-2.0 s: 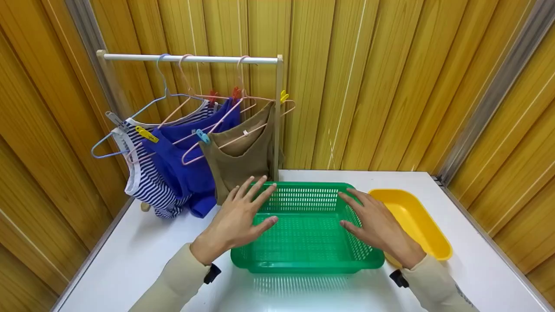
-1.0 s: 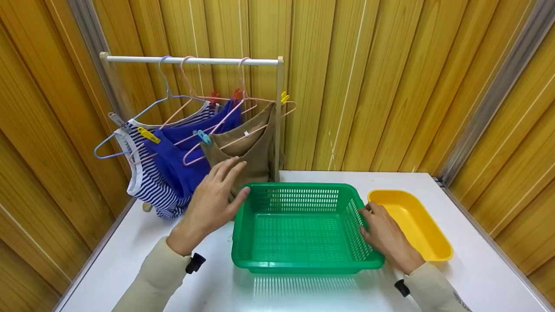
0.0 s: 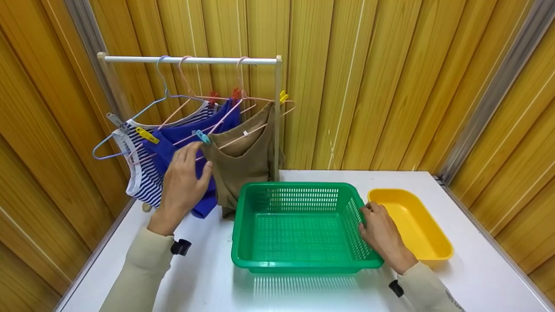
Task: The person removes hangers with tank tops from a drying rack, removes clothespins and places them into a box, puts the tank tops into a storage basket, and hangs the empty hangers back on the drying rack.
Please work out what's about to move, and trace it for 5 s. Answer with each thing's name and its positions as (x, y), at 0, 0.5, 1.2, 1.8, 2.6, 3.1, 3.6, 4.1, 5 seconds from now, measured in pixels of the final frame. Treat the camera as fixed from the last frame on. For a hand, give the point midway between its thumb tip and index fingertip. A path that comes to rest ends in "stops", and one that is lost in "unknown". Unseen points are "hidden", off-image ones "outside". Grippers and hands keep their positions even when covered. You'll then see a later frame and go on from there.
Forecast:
brown tank top: (244, 162) (244, 162) (244, 162) (245, 163) (245, 163) (244, 161) (244, 160) (242, 165) (238, 172)
yellow clothespin: (283, 97) (283, 97) (283, 97) (284, 97) (284, 97) (283, 90) (280, 84) (272, 93) (271, 107)
light blue clothespin: (202, 137) (202, 137) (202, 137) (208, 140) (210, 140) (207, 139) (203, 143) (197, 150) (195, 157)
left hand: (211, 155) (203, 146) (213, 151) (220, 154) (220, 154) (214, 152) (211, 154) (206, 161) (201, 169)

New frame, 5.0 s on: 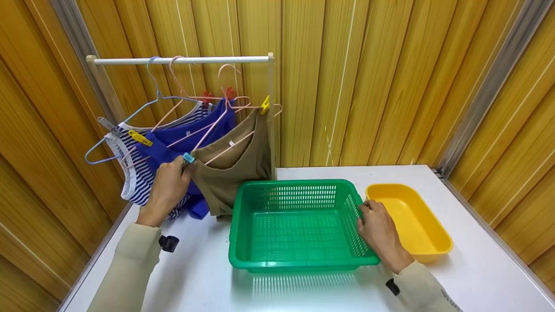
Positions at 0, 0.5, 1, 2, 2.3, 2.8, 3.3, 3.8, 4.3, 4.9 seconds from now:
pink clothes hanger: (227, 131) (221, 134) (218, 137) (208, 146) (206, 148) (204, 153) (215, 156) (237, 152) (262, 147) (292, 156)
brown tank top: (232, 172) (228, 174) (224, 176) (213, 186) (211, 187) (209, 192) (213, 193) (228, 186) (248, 182) (268, 187)
yellow clothespin: (265, 105) (261, 108) (261, 111) (251, 120) (250, 123) (251, 129) (265, 133) (289, 132) (316, 129) (348, 141)
light blue clothespin: (188, 158) (180, 162) (177, 166) (158, 177) (153, 180) (146, 185) (157, 186) (179, 181) (204, 174) (230, 178)
left hand: (196, 171) (188, 175) (185, 180) (170, 190) (166, 192) (161, 195) (168, 197) (187, 193) (209, 184) (232, 187)

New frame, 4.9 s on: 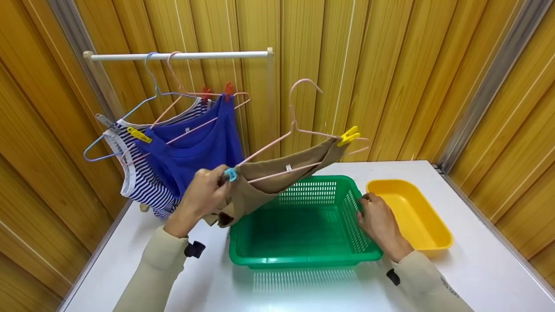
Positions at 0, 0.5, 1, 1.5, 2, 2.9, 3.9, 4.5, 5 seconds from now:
pink clothes hanger: (292, 152) (299, 175) (302, 189) (302, 194) stops
brown tank top: (269, 183) (276, 198) (271, 202) stops
yellow clothespin: (349, 136) (351, 162) (349, 180) (348, 183) (348, 182) (349, 183) (351, 185) stops
light blue clothespin: (231, 174) (243, 192) (248, 203) (250, 210) (251, 212) (251, 214) stops
left hand: (233, 183) (244, 201) (250, 212) (251, 218) (253, 220) stops
right hand: (362, 207) (363, 208) (362, 209) (363, 208) (363, 203) (360, 181) (362, 183) (365, 181) (366, 182)

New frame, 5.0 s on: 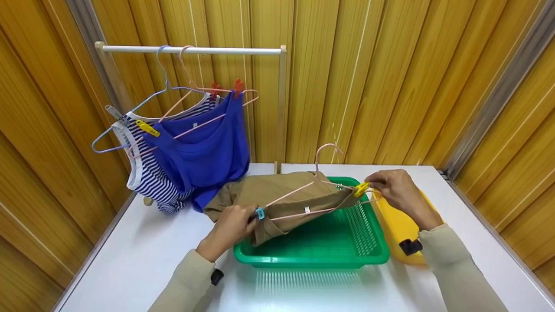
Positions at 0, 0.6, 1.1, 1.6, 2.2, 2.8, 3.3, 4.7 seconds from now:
brown tank top: (278, 202) (278, 202) (279, 202) (279, 201) (279, 201) (279, 202) (279, 202) (276, 189)
yellow clothespin: (361, 189) (362, 188) (385, 178) (397, 206) (390, 222) hidden hidden hidden
right hand: (374, 185) (375, 185) (395, 179) (399, 205) (394, 224) (388, 200) (367, 193) (268, 218)

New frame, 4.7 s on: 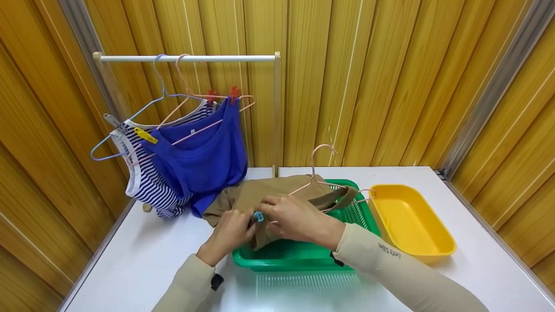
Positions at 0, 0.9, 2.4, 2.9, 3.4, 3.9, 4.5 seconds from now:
brown tank top: (273, 192) (273, 191) (262, 197) (276, 204) stops
light blue clothespin: (258, 217) (257, 218) (271, 201) (329, 182) (383, 178) (399, 215) (392, 231)
right hand: (266, 221) (263, 220) (273, 203) (328, 183) (384, 181) (397, 217) (397, 220)

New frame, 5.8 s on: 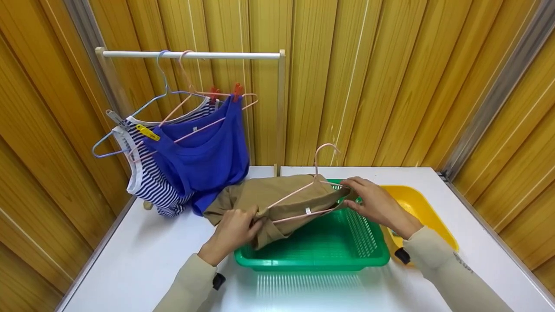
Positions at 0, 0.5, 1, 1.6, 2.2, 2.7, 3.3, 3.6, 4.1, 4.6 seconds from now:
left hand: (263, 224) (263, 221) (262, 220) (261, 222) (262, 221) (261, 221) (262, 220) (259, 221) (258, 220) (267, 209)
right hand: (346, 197) (352, 195) (360, 195) (371, 191) (382, 190) (384, 198) (376, 198) (369, 202) (369, 210) (369, 209)

